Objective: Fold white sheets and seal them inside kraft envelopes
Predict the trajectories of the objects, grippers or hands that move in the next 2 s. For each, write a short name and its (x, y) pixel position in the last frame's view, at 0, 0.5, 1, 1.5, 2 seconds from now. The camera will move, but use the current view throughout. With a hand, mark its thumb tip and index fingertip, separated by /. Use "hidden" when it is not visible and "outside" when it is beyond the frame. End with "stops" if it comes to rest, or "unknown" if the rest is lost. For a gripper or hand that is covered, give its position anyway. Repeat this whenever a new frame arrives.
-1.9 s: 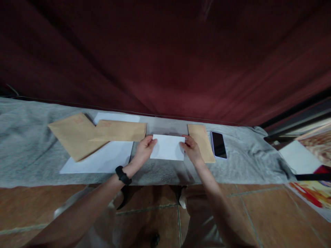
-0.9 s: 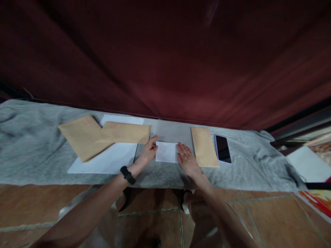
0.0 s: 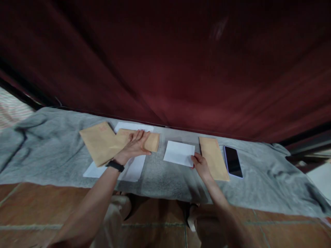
kraft envelope: (137, 141) (137, 140) (137, 140) (138, 140) (149, 146)
left hand: (150, 153)/(149, 133) (151, 154)/(151, 134) (154, 156)/(154, 134) (153, 158)/(156, 133) (160, 162)/(166, 136)
right hand: (191, 156)/(191, 161) (191, 155)/(191, 150) (165, 144)/(163, 145) (164, 141)/(161, 142) (175, 149)/(174, 147)

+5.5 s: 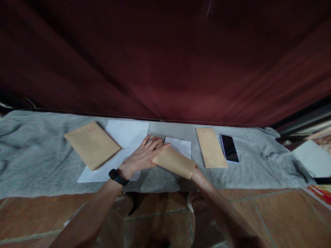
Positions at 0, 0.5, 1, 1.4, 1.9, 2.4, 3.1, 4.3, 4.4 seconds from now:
folded white sheet: (178, 147) (178, 147) (178, 147) (178, 147) (178, 147) (178, 147) (188, 141) (184, 147) (183, 146)
kraft envelope: (170, 158) (170, 157) (158, 148) (150, 145) (149, 144) (148, 144) (148, 143) (156, 146) (158, 146)
left hand: (157, 161)/(169, 144) (161, 164)/(177, 152) (156, 154)/(165, 138) (150, 154)/(156, 133) (150, 155)/(154, 132) (149, 155)/(153, 132) (149, 155)/(153, 132) (157, 159)/(162, 134) (159, 160)/(163, 135)

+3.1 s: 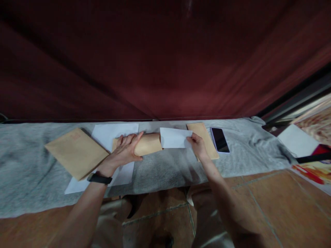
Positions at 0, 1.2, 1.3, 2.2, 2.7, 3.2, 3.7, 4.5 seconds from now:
folded white sheet: (176, 138) (173, 145) (173, 143) hidden hidden hidden hidden hidden
kraft envelope: (138, 145) (147, 146) (148, 146) (156, 140) (154, 138) (156, 137) stops
left hand: (141, 157)/(142, 132) (149, 160)/(151, 134) (151, 160)/(153, 134) (153, 147)/(151, 132) (164, 149)/(164, 151) (161, 150)/(159, 148) (158, 150)/(151, 140) (160, 157)/(159, 146)
right hand: (187, 139)/(187, 140) (174, 145)/(176, 150) (173, 146)/(175, 152) (174, 143)/(173, 145) (172, 142)/(171, 145) (173, 148)/(172, 150) (168, 157)/(167, 156) (172, 150)/(171, 151)

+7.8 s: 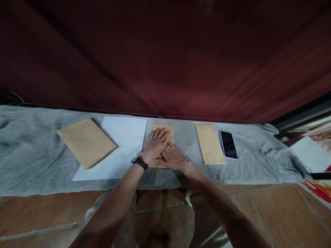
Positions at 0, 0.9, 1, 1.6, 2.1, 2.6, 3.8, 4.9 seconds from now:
kraft envelope: (161, 145) (161, 145) (161, 145) (162, 146) (162, 146) (162, 146) (162, 145) (176, 142)
left hand: (166, 139)/(170, 133) (171, 152)/(175, 144) (169, 155)/(174, 147) (160, 174)/(170, 164) (160, 167)/(165, 165) (160, 165)/(161, 167) (152, 164)/(149, 164) (175, 161)/(173, 159)
right hand: (156, 161)/(156, 145) (163, 176)/(155, 173) (166, 172)/(160, 172) (171, 170)/(166, 168) (170, 167)/(168, 169) (171, 164)/(168, 164) (164, 181)/(169, 162) (178, 154)/(173, 154)

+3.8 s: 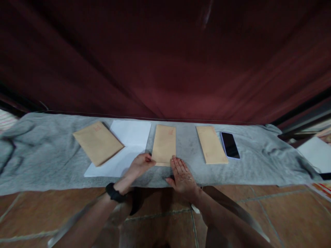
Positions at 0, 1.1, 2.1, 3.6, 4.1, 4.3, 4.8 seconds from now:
kraft envelope: (164, 145) (177, 140) (172, 146) stops
left hand: (156, 162)/(153, 162) (176, 158)/(175, 157) (166, 160)/(159, 163) (182, 165)/(187, 157) (184, 185)/(188, 170) (185, 186)/(187, 171) (184, 192)/(188, 170)
right hand: (167, 179)/(171, 161) (179, 152)/(175, 152) (176, 164)/(173, 163) (188, 155)/(185, 157) (181, 154)/(175, 150) (174, 158)/(168, 151) (173, 141)/(173, 133)

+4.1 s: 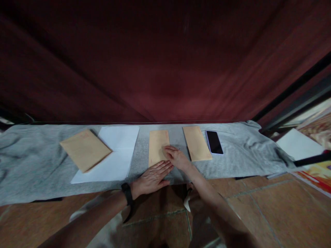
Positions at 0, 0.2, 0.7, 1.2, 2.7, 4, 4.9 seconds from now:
left hand: (169, 183)/(174, 169) (170, 185)/(173, 171) (169, 190)/(173, 169) (166, 190)/(172, 171) (164, 191)/(172, 172) (164, 157)/(163, 145) (170, 185)/(173, 166)
right hand: (167, 154)/(161, 151) (160, 159)/(155, 153) (160, 143)/(160, 135) (153, 145)/(152, 137) (157, 148)/(158, 139) (164, 142)/(167, 134) (167, 144)/(167, 138)

